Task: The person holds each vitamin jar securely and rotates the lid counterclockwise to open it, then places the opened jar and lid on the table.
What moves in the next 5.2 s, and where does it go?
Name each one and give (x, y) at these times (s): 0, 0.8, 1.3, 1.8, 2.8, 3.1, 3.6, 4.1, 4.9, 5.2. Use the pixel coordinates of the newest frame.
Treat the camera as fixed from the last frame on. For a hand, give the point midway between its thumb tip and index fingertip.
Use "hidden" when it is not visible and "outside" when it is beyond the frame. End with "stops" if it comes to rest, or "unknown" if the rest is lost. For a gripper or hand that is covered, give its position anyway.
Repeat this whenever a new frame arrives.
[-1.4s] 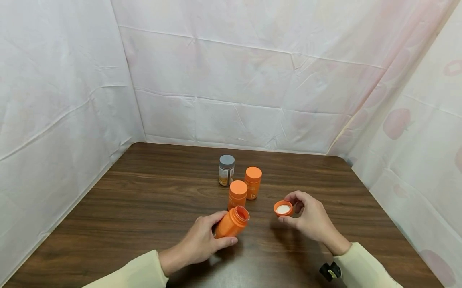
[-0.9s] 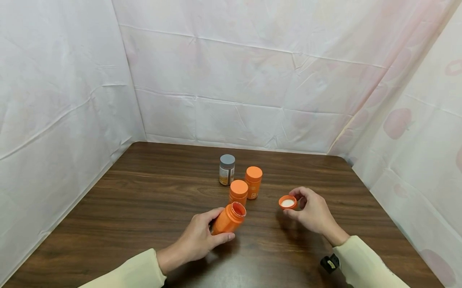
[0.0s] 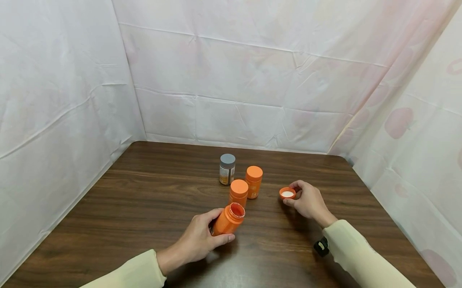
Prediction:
open orange vitamin jar: (229, 220) (225, 219) (220, 214) (216, 208) (207, 199) (203, 193) (197, 187) (192, 181) (184, 178) (181, 177)
left hand: (232, 226) (229, 224) (223, 220) (219, 214) (209, 204) (204, 198) (198, 191) (192, 185) (183, 182) (181, 182)
right hand: (287, 196) (288, 200) (290, 194) (283, 195) (269, 218) (267, 224) (265, 232) (264, 236) stops

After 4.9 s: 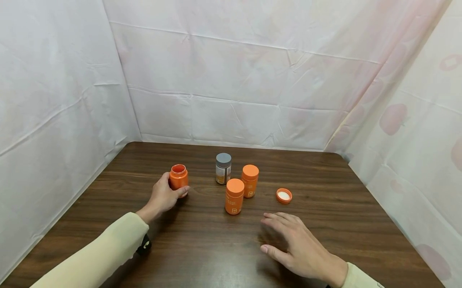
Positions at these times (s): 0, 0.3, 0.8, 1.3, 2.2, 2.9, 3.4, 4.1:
left hand: (179, 182) (177, 182) (178, 183) (176, 168) (199, 174) (217, 189) (225, 193) (231, 195)

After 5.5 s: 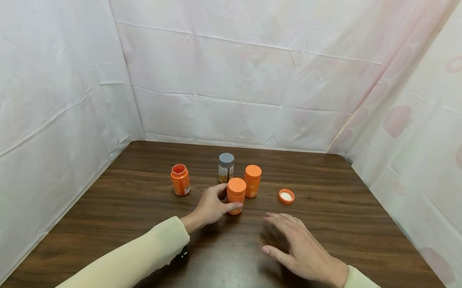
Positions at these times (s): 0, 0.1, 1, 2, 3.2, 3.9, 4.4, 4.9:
orange vitamin jar with orange cap: (235, 196) (235, 196) (234, 205) (233, 213) (238, 225) (244, 231) (248, 235) (248, 236)
left hand: (237, 197) (237, 197) (236, 204) (236, 217) (241, 231) (247, 238) (251, 242) (251, 244)

